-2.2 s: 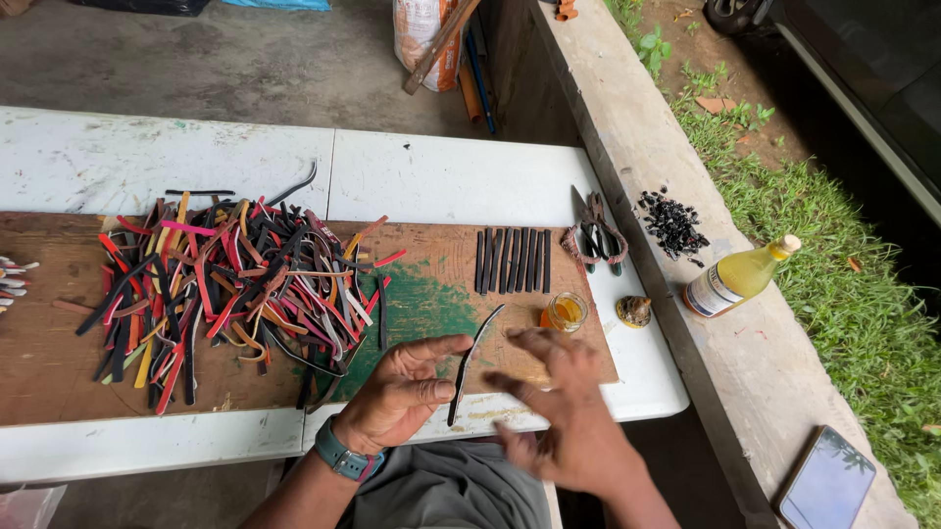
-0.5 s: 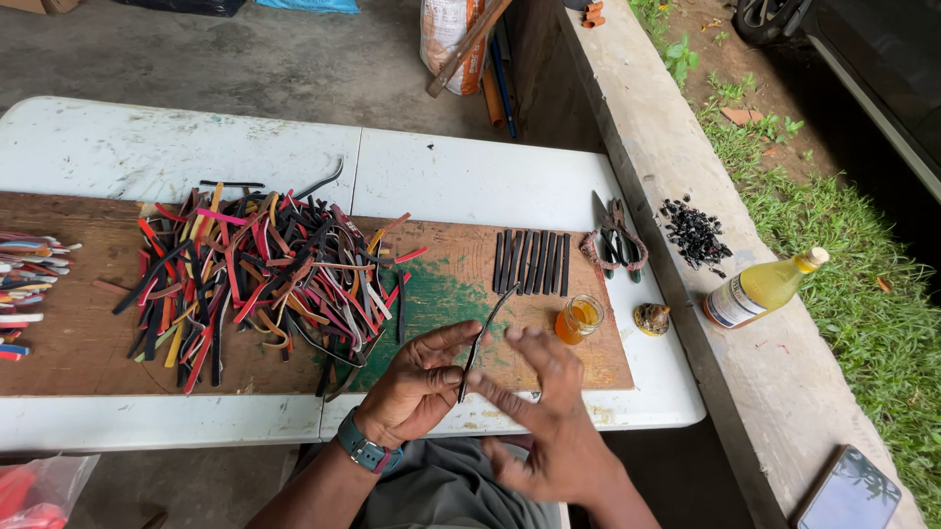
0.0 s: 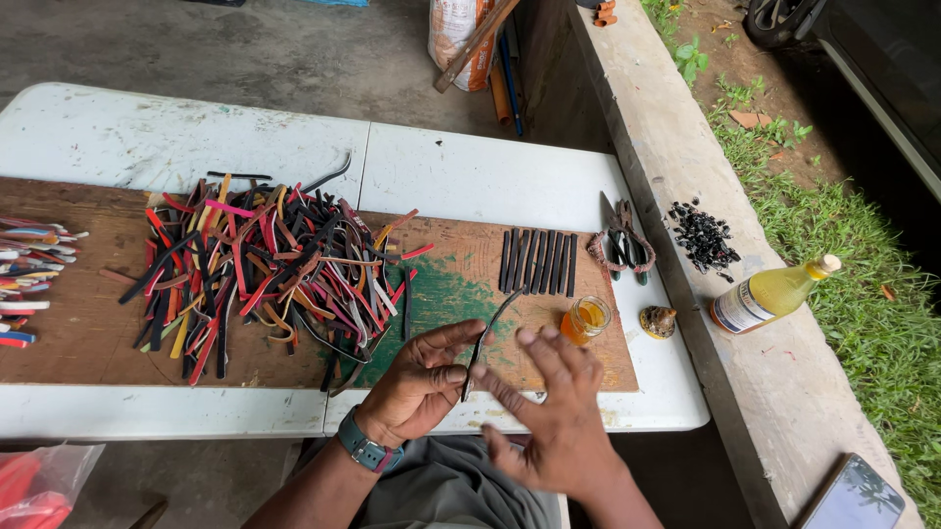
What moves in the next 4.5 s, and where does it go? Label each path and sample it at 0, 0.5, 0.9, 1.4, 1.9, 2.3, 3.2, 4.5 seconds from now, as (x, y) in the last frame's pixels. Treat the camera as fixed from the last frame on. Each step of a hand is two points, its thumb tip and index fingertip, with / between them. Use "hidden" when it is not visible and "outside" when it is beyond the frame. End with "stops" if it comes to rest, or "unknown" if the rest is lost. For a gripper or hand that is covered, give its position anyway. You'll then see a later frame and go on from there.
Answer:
bent black strip: (481, 339) (477, 349) (481, 349) (481, 336) (493, 264) (503, 260) (487, 259) (487, 259)
left hand: (460, 374)/(479, 322) (458, 381)/(476, 334) (462, 384)/(479, 334) (465, 368)/(479, 323) (492, 272)/(494, 246) (494, 279)/(489, 251) (365, 299)/(358, 271) (304, 247)/(300, 245)
right hand: (485, 431)/(481, 375) (500, 399)/(501, 343) (497, 416)/(488, 357) (489, 455)/(481, 398) (527, 427)/(535, 386) (536, 419)/(544, 379) (540, 381)/(555, 349) (533, 387)/(543, 357)

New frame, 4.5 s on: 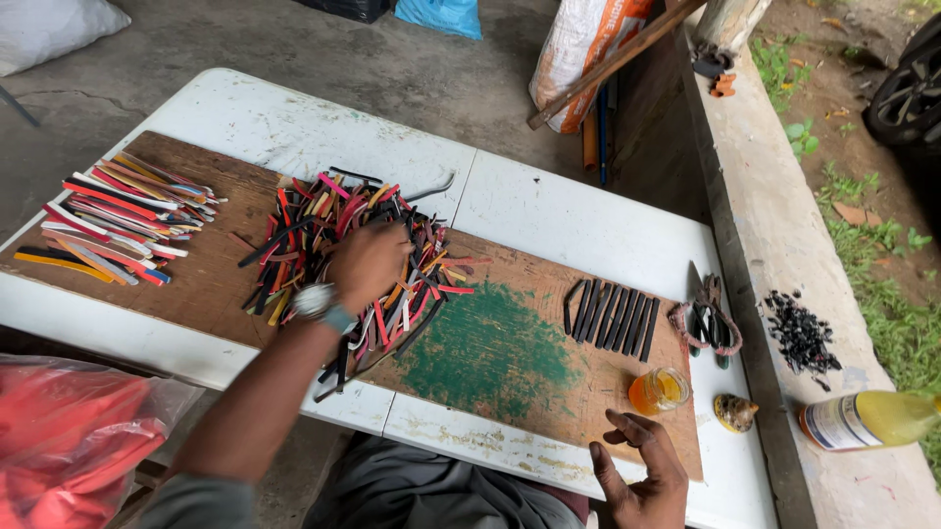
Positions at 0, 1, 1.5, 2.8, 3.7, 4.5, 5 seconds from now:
straight black strip: hidden hidden (522, 379) (540, 440) (544, 440) (552, 403) (557, 382)
left hand: (399, 251)/(395, 248) (465, 245)/(471, 234) (521, 362)/(535, 335) (534, 424)/(562, 378) (539, 422)/(569, 381) (536, 401)/(556, 365) (538, 401)/(553, 357)
right hand: (595, 453)/(611, 423) (639, 417)/(660, 387) (636, 415)/(653, 381) (577, 471)/(587, 392) (580, 467)/(599, 396) (602, 454)/(619, 412) (666, 421)/(670, 403)

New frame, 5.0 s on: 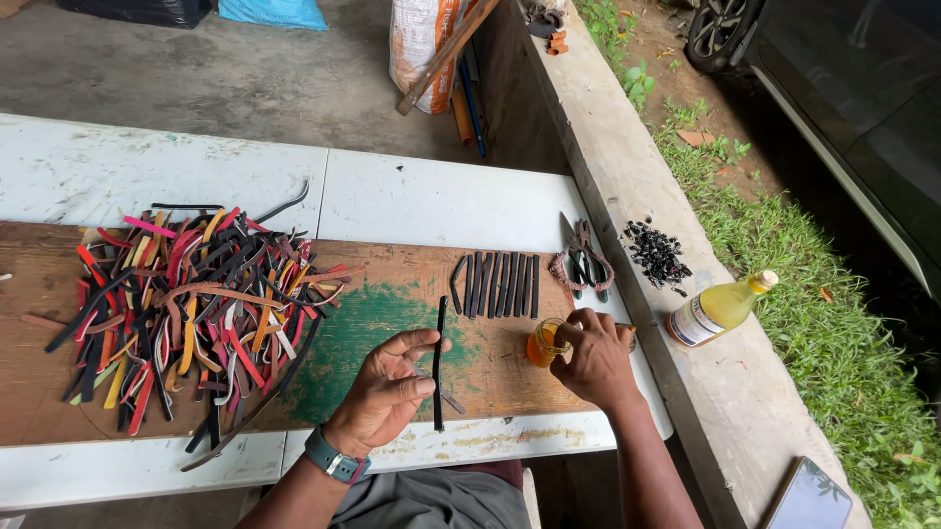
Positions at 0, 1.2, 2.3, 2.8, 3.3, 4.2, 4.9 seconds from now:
straight black strip: (437, 363) (440, 336) (433, 316) (447, 273) stops
gray-brown strip: (447, 398) (447, 398) (447, 398) (447, 398) (447, 398) (432, 366) (446, 422)
left hand: (427, 387)/(433, 339) (430, 386)/(441, 300) (437, 309)/(438, 288) (448, 272)/(440, 247) (421, 371)/(430, 348) (428, 371)/(435, 360) (436, 411)/(459, 359)
right hand: (559, 361)/(559, 344) (456, 464)/(451, 399) (642, 457)/(659, 436) (630, 423)/(677, 404) (534, 376)/(552, 324) (549, 383)/(562, 349) (514, 455)/(481, 383)

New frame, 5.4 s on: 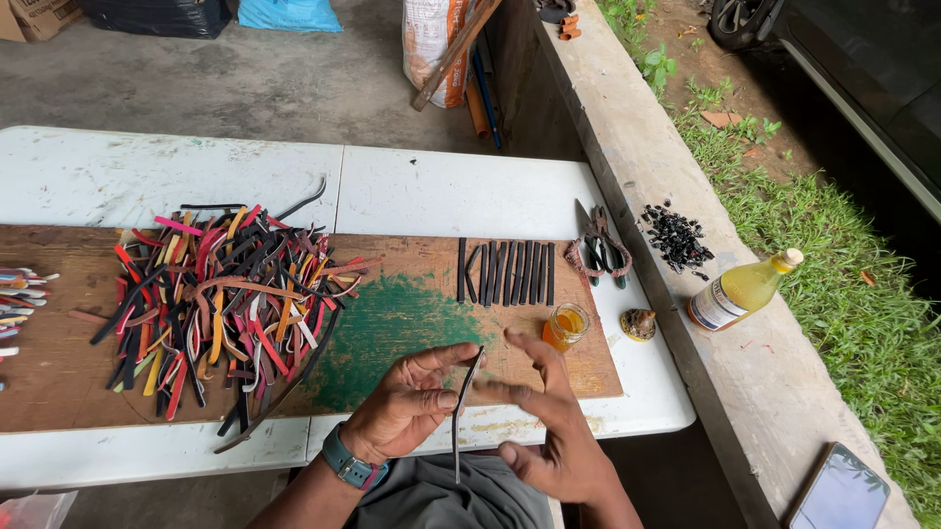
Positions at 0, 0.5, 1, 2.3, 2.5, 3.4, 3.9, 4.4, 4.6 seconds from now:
gray-brown strip: (457, 411) (455, 414) (454, 402) (456, 368) (458, 368) (449, 339) (461, 374) (458, 375) (451, 364)
left hand: (450, 398)/(471, 349) (451, 401)/(472, 350) (449, 387)/(469, 341) (445, 363)/(451, 338) (449, 377)/(457, 334) (445, 382)/(445, 300) (442, 419)/(470, 327) (438, 420)/(469, 330) (434, 409)/(464, 321)
right hand: (496, 451)/(482, 384) (490, 420)/(500, 352) (481, 459)/(465, 403) (505, 443)/(475, 370) (498, 445)/(464, 367) (464, 456)/(465, 401) (473, 433)/(472, 374) (473, 442)/(467, 376) (466, 504)/(452, 445)

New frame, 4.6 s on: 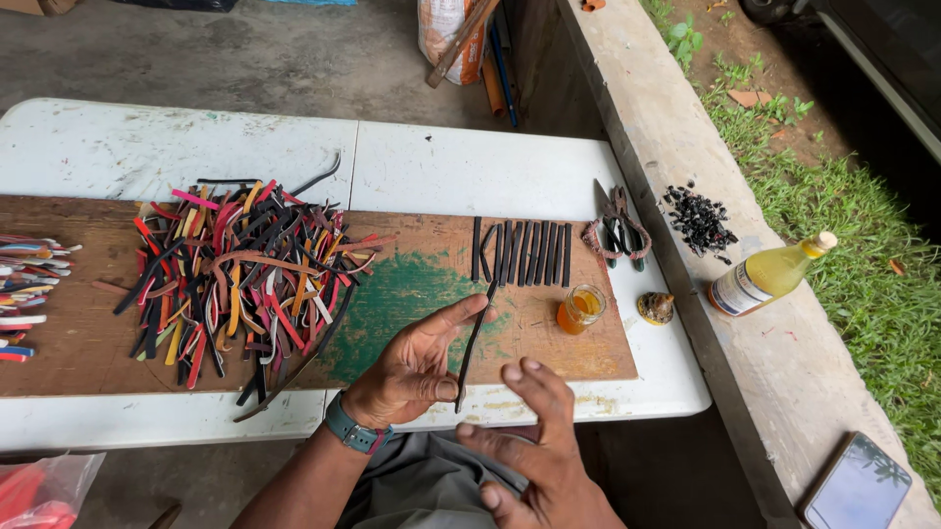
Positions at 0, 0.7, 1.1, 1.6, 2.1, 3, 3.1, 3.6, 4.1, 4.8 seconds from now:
gray-brown strip: (470, 344) (467, 361) (456, 325) (474, 259) (472, 250) stops
left hand: (452, 389)/(482, 302) (446, 400)/(482, 315) (457, 314)/(453, 285) (474, 246)/(470, 244) (448, 248)/(438, 223) (336, 302)/(329, 291) (342, 303)/(335, 300) (346, 308)/(339, 312) (356, 266)/(358, 266) (368, 272)/(365, 269)
right hand: (481, 483)/(468, 424) (494, 421)/(493, 363) (554, 381)/(564, 336) (568, 381)/(588, 337) (582, 382)/(602, 342) (579, 355)/(602, 312) (573, 347)/(590, 306) (566, 346)/(579, 314) (580, 349)/(594, 317) (567, 342)/(577, 303)

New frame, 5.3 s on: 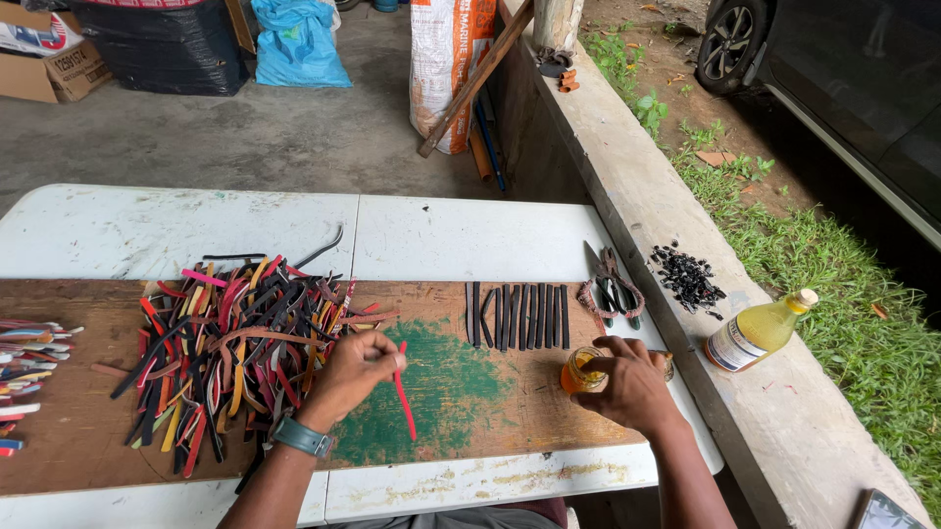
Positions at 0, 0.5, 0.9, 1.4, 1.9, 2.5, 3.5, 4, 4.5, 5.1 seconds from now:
curved red and black strip: (403, 391) (432, 403) stops
short dark gray strip: hidden hidden (451, 339) (485, 357) (491, 377) (479, 366) (504, 380) (567, 359) (630, 339) (630, 339)
thin red strip: hidden hidden hidden hidden hidden hidden hidden hidden (338, 307) (394, 297)
left hand: (403, 360)/(400, 360) (371, 359)/(366, 359) (440, 343)/(438, 321) (471, 363)/(467, 351) (486, 365)/(482, 333) (464, 357)/(459, 330) (427, 361)/(414, 330) (439, 406)/(438, 399) (333, 352)/(341, 339) (395, 316)/(394, 312)
right hand: (576, 403)/(584, 367) (594, 410)/(597, 360) (566, 413)/(583, 370) (483, 388)/(517, 342) (515, 399)/(522, 355) (497, 396)/(517, 352) (501, 380)/(530, 337) (639, 344)/(675, 319) (537, 387)/(562, 346) (450, 403)/(489, 347)

